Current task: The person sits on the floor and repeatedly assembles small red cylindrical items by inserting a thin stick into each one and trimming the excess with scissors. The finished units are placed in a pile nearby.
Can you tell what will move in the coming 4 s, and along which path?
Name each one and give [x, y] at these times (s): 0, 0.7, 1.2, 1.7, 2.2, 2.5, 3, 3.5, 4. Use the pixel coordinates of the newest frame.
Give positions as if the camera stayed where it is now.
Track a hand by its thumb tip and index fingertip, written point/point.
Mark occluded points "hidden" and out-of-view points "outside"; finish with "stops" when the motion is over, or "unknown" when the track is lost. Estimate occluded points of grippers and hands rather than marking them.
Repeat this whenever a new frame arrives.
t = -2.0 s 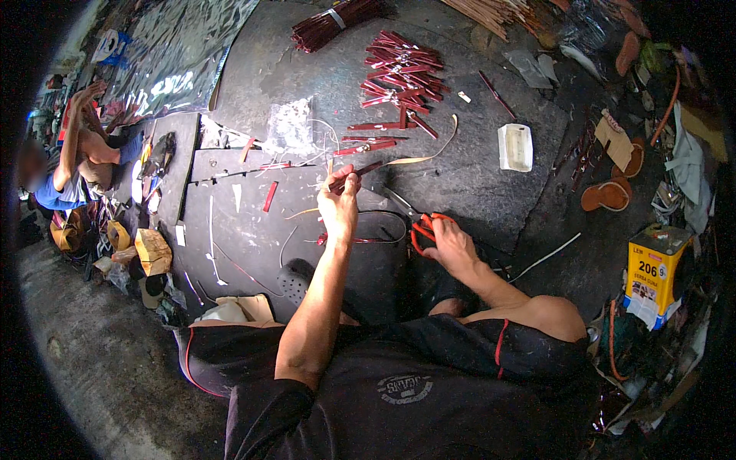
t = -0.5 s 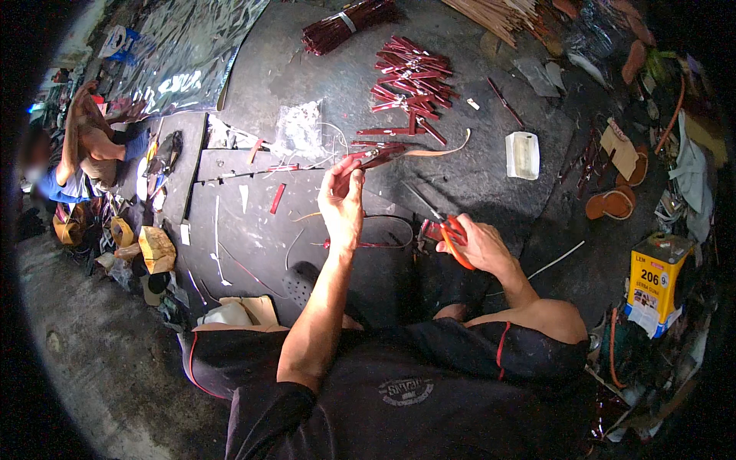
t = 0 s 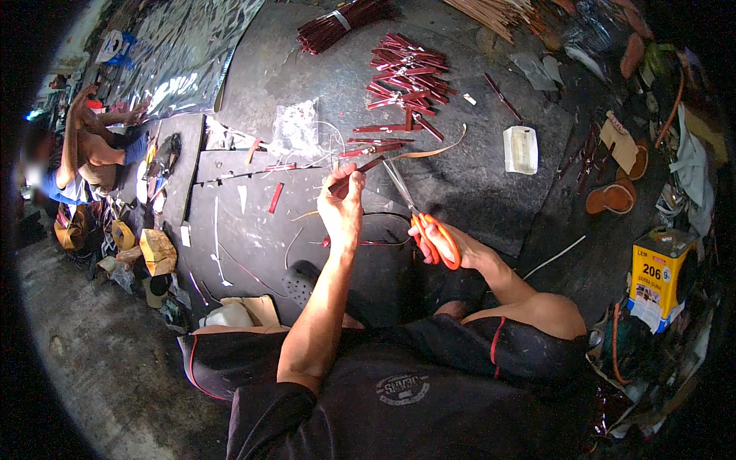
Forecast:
orange-handled scissors: [423, 224] [433, 186] [423, 161] [426, 157] [428, 234] [427, 231] [425, 232] [425, 228] [428, 241]
red strap with metal buckle: [357, 172] [358, 183] [377, 191] [376, 186] [367, 172] [368, 172] [374, 170] [372, 172] [386, 169]
long thin red and tan strip: [435, 152] [442, 159] [405, 182] [405, 177] [426, 172] [427, 172] [435, 187] stops
left hand: [357, 173]/[353, 167] [358, 176]/[362, 172] [369, 181]/[381, 179] [372, 179]/[379, 171] [361, 172]/[363, 165] [362, 173]/[364, 167] [368, 176]/[369, 166] [367, 175]/[364, 167] [376, 166]/[377, 155]
right hand: [427, 224]/[412, 235] [425, 204]/[433, 187] [425, 182]/[431, 163] [432, 175]/[438, 153] [433, 235]/[417, 247] [429, 232]/[415, 242] [414, 249]/[421, 237] [418, 245]/[430, 235] [444, 200]/[451, 173]

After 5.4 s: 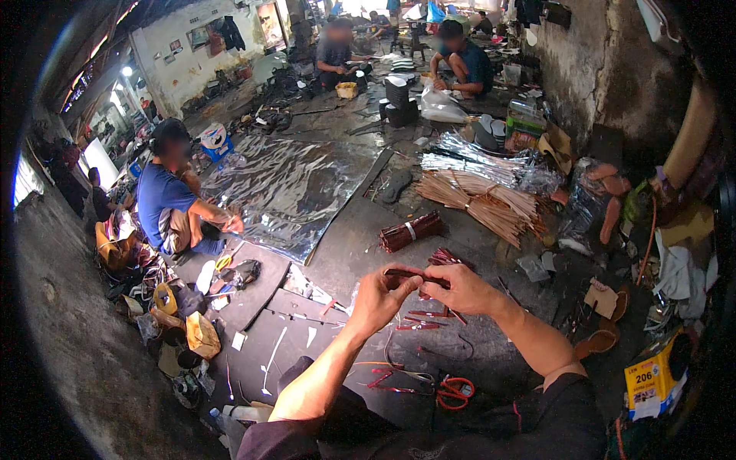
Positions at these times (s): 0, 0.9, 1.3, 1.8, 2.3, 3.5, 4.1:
red strap with metal buckle: [416, 277] [412, 279] [417, 259] [432, 253] [591, 270] hidden hidden
red strap with metal buckle: [511, 293] [511, 293] [511, 293] [511, 293] [511, 293] [453, 307] [396, 308]
long thin red and tan strip: [462, 351] [462, 351] [462, 351] [462, 351] [462, 351] [462, 351] [423, 349]
left hand: [420, 281]/[417, 274] [409, 275]/[407, 262] [380, 254]/[387, 250] [392, 262]/[397, 252] [385, 271]/[390, 263] [422, 323]/[414, 318] [372, 299]/[380, 295]
right hand: [426, 290]/[422, 282] [429, 283]/[427, 277] [455, 252]/[448, 251] [459, 257]/[450, 259] [594, 284]/[590, 281] [456, 316]/[456, 316] [427, 351]/[427, 346]

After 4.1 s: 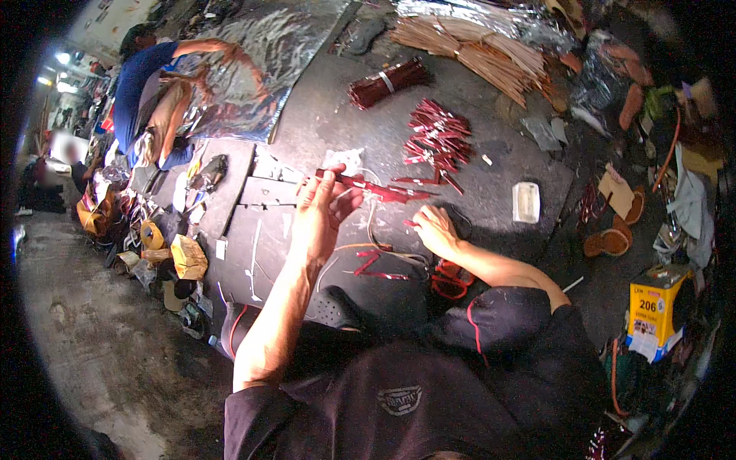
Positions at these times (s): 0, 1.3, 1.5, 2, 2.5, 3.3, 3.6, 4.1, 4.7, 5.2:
red strap with metal buckle: [361, 185] [342, 156] [357, 154] [373, 171] [377, 179] [381, 188] [381, 182] [387, 185] [386, 190] [408, 130]
long thin red and tan strip: [414, 223] [460, 168] [446, 182] [423, 184] [447, 232] [442, 229] [449, 215] [451, 220] [449, 221] [409, 160]
left hand: [329, 175]/[342, 167] [331, 158]/[342, 146] [345, 153]/[360, 142] [364, 172]/[383, 158] [373, 178]/[394, 168] [396, 188]/[397, 175] [384, 183]/[386, 172] [384, 181]/[390, 176] [391, 185]/[386, 170] [400, 136]/[392, 123]
right hand: [418, 227]/[418, 222] [463, 146]/[456, 134] [446, 166]/[439, 158] [417, 178]/[416, 184] [409, 178]/[411, 180] [407, 189]/[413, 192] [431, 182]/[438, 182] [428, 181]/[430, 183] [423, 189]/[429, 191] [420, 258]/[410, 243]

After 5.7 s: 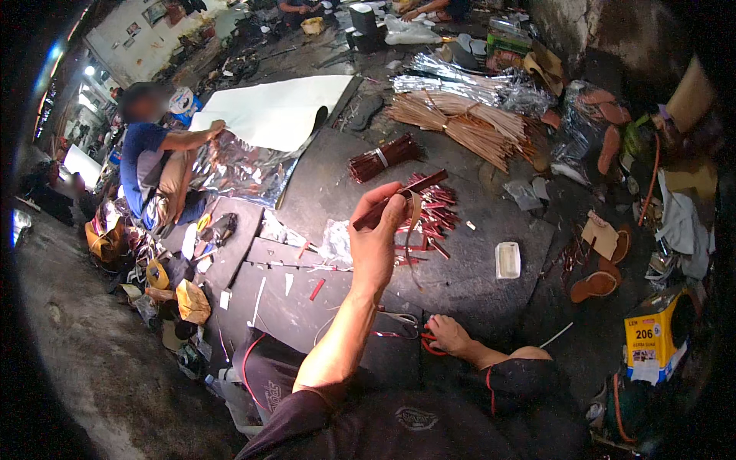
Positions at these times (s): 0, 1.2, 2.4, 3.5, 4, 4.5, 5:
orange-handled scissors: [428, 338] [447, 300] [430, 303] [447, 313] stops
red strap with metal buckle: [403, 195] [384, 266] [390, 266] [420, 284] [428, 279] [437, 278] [442, 286]
long thin red and tan strip: [411, 230] [392, 258] stops
left hand: [397, 199]/[394, 184] [381, 269]/[380, 268] [390, 273]/[388, 266] [423, 285]/[421, 277] [424, 280]/[424, 272] [409, 273]/[411, 264] [414, 274]/[414, 261]
right hand: [430, 340]/[431, 326] [447, 300]/[437, 309] [422, 324]/[439, 299] [431, 287]/[434, 284] [445, 284]/[441, 284] [472, 281]/[464, 275] [463, 297]/[456, 292]

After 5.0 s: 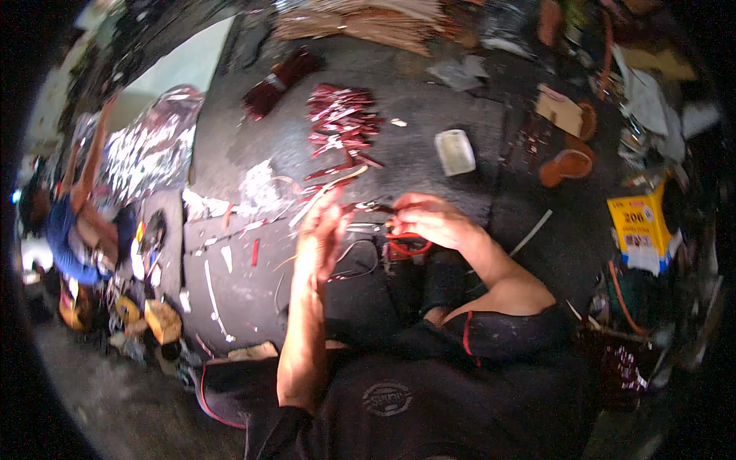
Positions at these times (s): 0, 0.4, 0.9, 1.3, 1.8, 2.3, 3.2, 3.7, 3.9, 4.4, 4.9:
red strap with metal buckle: [375, 208] [508, 131] [504, 148] [517, 137] hidden hidden hidden hidden hidden hidden hidden
red strap with metal buckle: hidden hidden hidden hidden hidden hidden [329, 189] [351, 199] [288, 176] [253, 165] [235, 198]
left hand: [335, 206]/[332, 189] [374, 252]/[395, 245] outside/[443, 454] outside [282, 223]/[298, 222] [338, 242]/[341, 235] [344, 237]/[347, 232] [335, 216]/[345, 216] [262, 174]/[281, 161] [235, 168]/[251, 153] [217, 199]/[228, 173]
right hand: [405, 214]/[395, 210] [518, 140]/[514, 131] [502, 151]/[510, 142] [517, 140]/[524, 133] [382, 182]/[381, 175] [352, 182]/[355, 176] [347, 191]/[349, 185] [385, 202]/[385, 197] [346, 187]/[341, 170] [284, 171]/[280, 144] [274, 208]/[251, 188]

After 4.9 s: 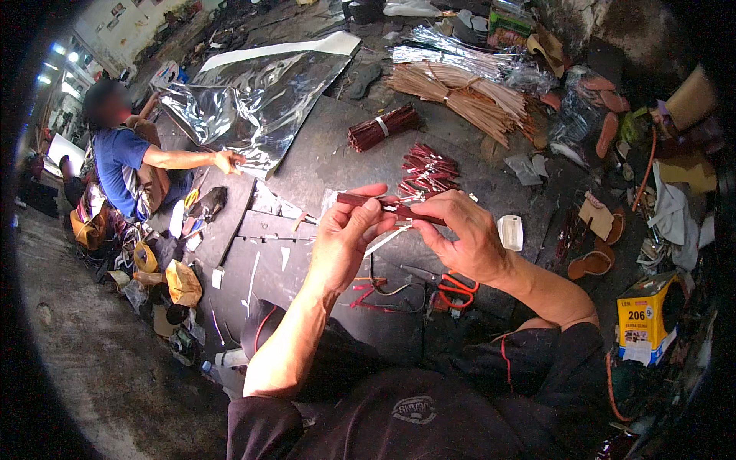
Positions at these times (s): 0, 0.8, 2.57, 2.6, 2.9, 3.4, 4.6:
red strap with metal buckle: [391, 208] [401, 234] [427, 253] [427, 252] [426, 252] [429, 253] [465, 205]
left hand: [374, 203]/[380, 187] [391, 223]/[392, 218] [412, 219]/[421, 230] [412, 220]/[421, 230] [412, 218]/[423, 226] [417, 218]/[427, 227] [407, 220]/[410, 216]
right hand: [420, 227]/[421, 208] [501, 250]/[515, 232] [454, 254]/[436, 249] [452, 254]/[434, 249] [450, 260]/[430, 254] [454, 264]/[437, 259] [477, 212]/[475, 201]

